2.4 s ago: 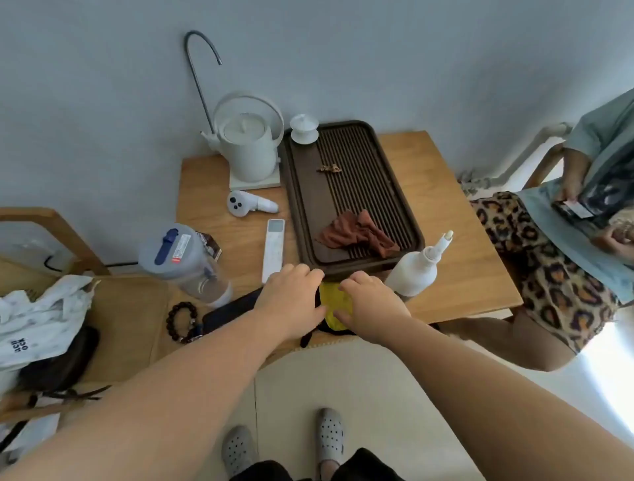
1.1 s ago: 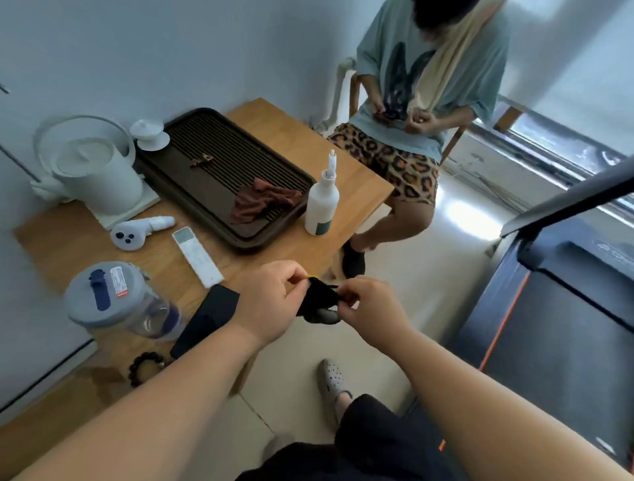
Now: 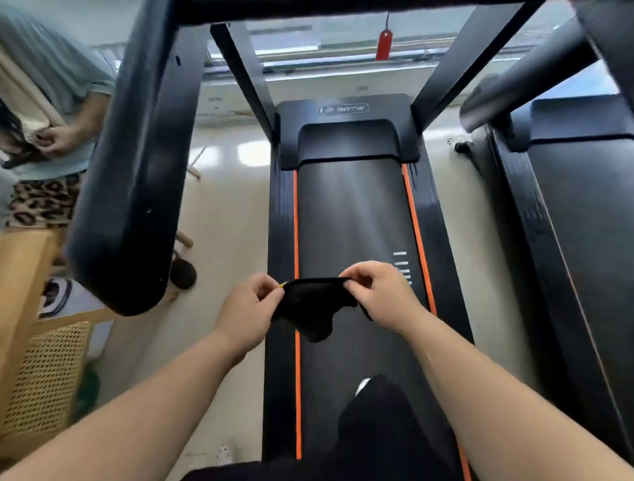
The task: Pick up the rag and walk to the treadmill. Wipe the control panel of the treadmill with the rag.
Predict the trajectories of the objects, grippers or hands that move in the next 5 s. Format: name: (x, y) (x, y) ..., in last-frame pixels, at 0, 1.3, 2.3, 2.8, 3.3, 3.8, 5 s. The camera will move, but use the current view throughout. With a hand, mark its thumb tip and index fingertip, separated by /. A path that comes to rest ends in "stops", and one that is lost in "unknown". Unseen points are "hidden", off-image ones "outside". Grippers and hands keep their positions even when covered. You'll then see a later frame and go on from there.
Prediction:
dark gray and yellow rag: (315, 303) outside outside outside outside outside outside
left hand: (278, 293)/(279, 302) outside outside outside outside outside outside
right hand: (349, 287)/(341, 287) outside outside outside outside outside outside

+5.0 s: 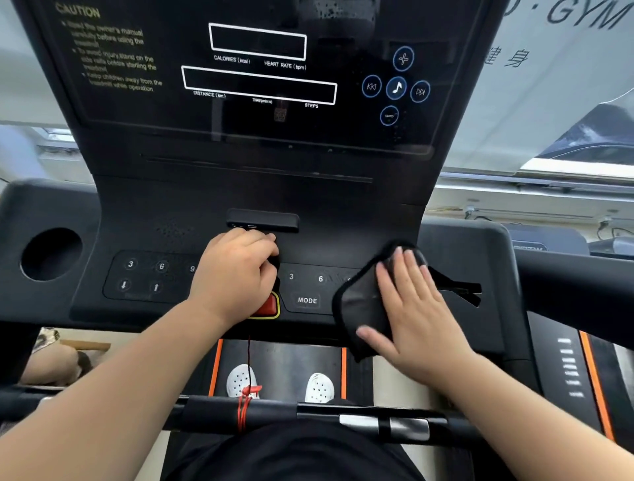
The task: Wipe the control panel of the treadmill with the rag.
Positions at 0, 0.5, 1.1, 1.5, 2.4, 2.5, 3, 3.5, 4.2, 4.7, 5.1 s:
dark gray and yellow rag: (384, 300) (357, 317) (358, 312) (377, 283) (379, 300) (386, 295) (333, 298) (262, 285) (172, 297) (174, 271) (194, 281)
left hand: (263, 260)/(270, 260) (270, 252)/(271, 255) (264, 254)/(270, 258) (267, 256)/(273, 257) (261, 281)/(264, 264) (253, 288)/(253, 271) (172, 277)/(161, 253) (120, 254)/(119, 228) (80, 243)/(108, 217) (57, 236)/(93, 216) (46, 231)/(84, 209)
right hand: (359, 323)/(383, 267) (337, 347)/(325, 305) (342, 344)/(327, 297) (330, 278)/(376, 227) (339, 325)/(339, 279) (348, 306)/(360, 258) (283, 321)/(295, 268) (187, 295)/(254, 241) (79, 330)/(114, 274) (120, 265)/(158, 213) (142, 289)/(189, 230)

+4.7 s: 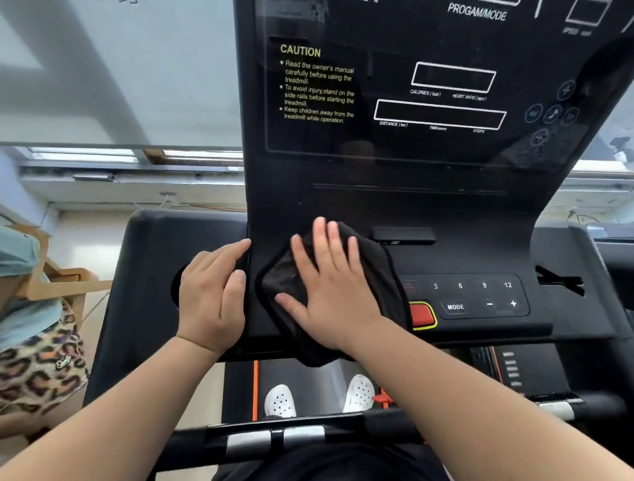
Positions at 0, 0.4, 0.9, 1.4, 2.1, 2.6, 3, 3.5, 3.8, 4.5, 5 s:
dark gray and yellow rag: (332, 293) (358, 300) (346, 316) (307, 298) (305, 316) (295, 303) (335, 291) (341, 298) (290, 304) (342, 318) (326, 331)
left hand: (233, 268)/(246, 245) (222, 265)/(240, 239) (236, 260)/(242, 242) (214, 270)/(218, 250) (204, 267)/(211, 242) (203, 266)/(210, 243) (203, 266)/(211, 245) (203, 266)/(212, 246) (200, 264)/(210, 243) (212, 272)/(213, 249) (219, 283)/(214, 260)
right hand: (281, 292)/(299, 236) (312, 313)/(331, 251) (306, 357)/(306, 294) (258, 330)/(257, 264) (269, 359)/(257, 295) (254, 340)/(243, 278) (289, 308)/(293, 242) (306, 324)/(309, 263) (242, 332)/(241, 272) (309, 344)/(331, 284) (283, 378)/(294, 302)

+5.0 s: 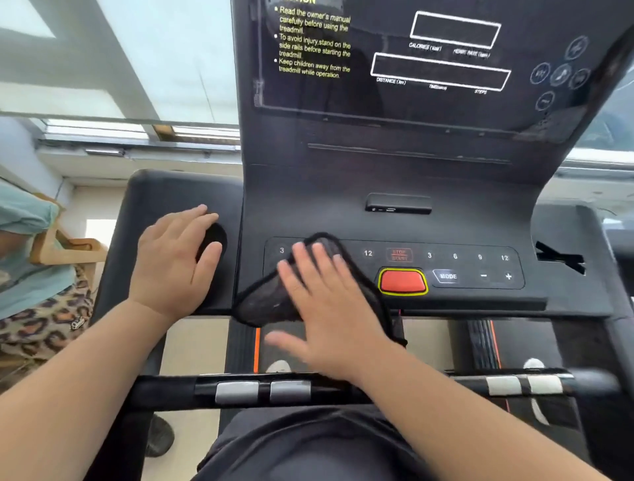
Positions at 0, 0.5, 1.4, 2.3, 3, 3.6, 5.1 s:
dark gray and yellow rag: (317, 293) (306, 281) (327, 273) (315, 176) (334, 119) outside outside
left hand: (213, 240)/(210, 220) (207, 228)/(204, 210) (215, 174)/(225, 152) (212, 55)/(236, 44) (214, 15)/outside outside outside
right hand: (271, 333)/(287, 264) (276, 327)/(257, 273) (296, 305)/(295, 248) (274, 173)/(330, 99) (286, 141)/(273, 65) outside outside

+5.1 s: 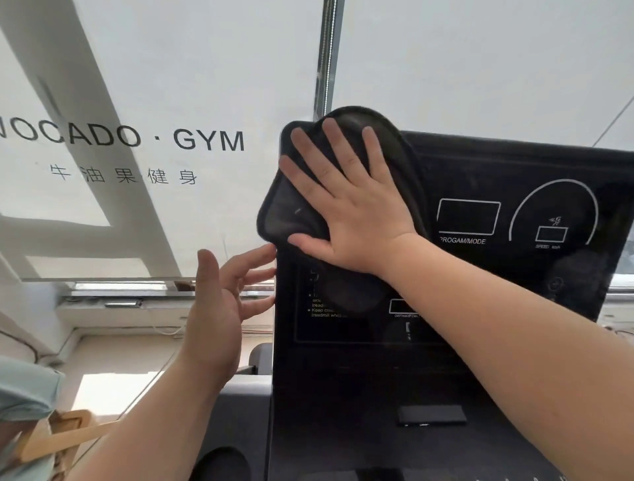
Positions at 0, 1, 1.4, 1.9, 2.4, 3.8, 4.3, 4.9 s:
dark gray and yellow rag: (345, 203) (365, 259) (346, 261) (347, 210) (343, 206) (486, 240) (373, 240) (357, 202)
left hand: (203, 248)/(278, 243) (192, 258)/(260, 239) (190, 260)/(258, 243) (194, 260)/(262, 243) (193, 265)/(259, 246) (297, 286)/(285, 245) (293, 278)/(282, 244) (271, 279)/(279, 245)
right hand: (293, 231)/(289, 156) (333, 296)/(287, 248) (296, 305)/(279, 225) (284, 251)/(301, 141) (285, 232)/(297, 132) (428, 232)/(480, 166) (328, 253)/(343, 184) (300, 199)/(337, 127)

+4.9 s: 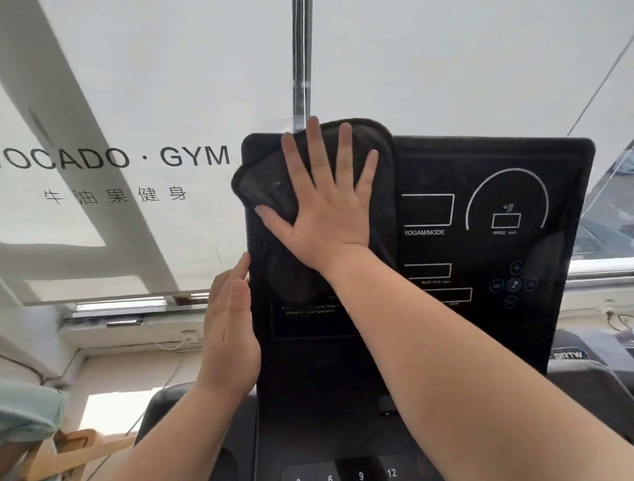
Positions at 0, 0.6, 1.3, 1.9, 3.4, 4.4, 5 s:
dark gray and yellow rag: (319, 203) (396, 227) (469, 302) (444, 307) (515, 258) (513, 300) (517, 205)
left hand: (233, 278)/(248, 249) (235, 275)/(250, 248) (277, 326)/(255, 284) (411, 340)/(369, 289) (440, 343)/(404, 294) (453, 354)/(424, 308) (448, 362)/(423, 306)
right hand: (264, 204)/(294, 136) (350, 200)/(412, 159) (417, 291)/(466, 237) (402, 338)/(404, 280) (470, 272)/(489, 208) (468, 314)/(486, 256) (455, 204)/(479, 133)

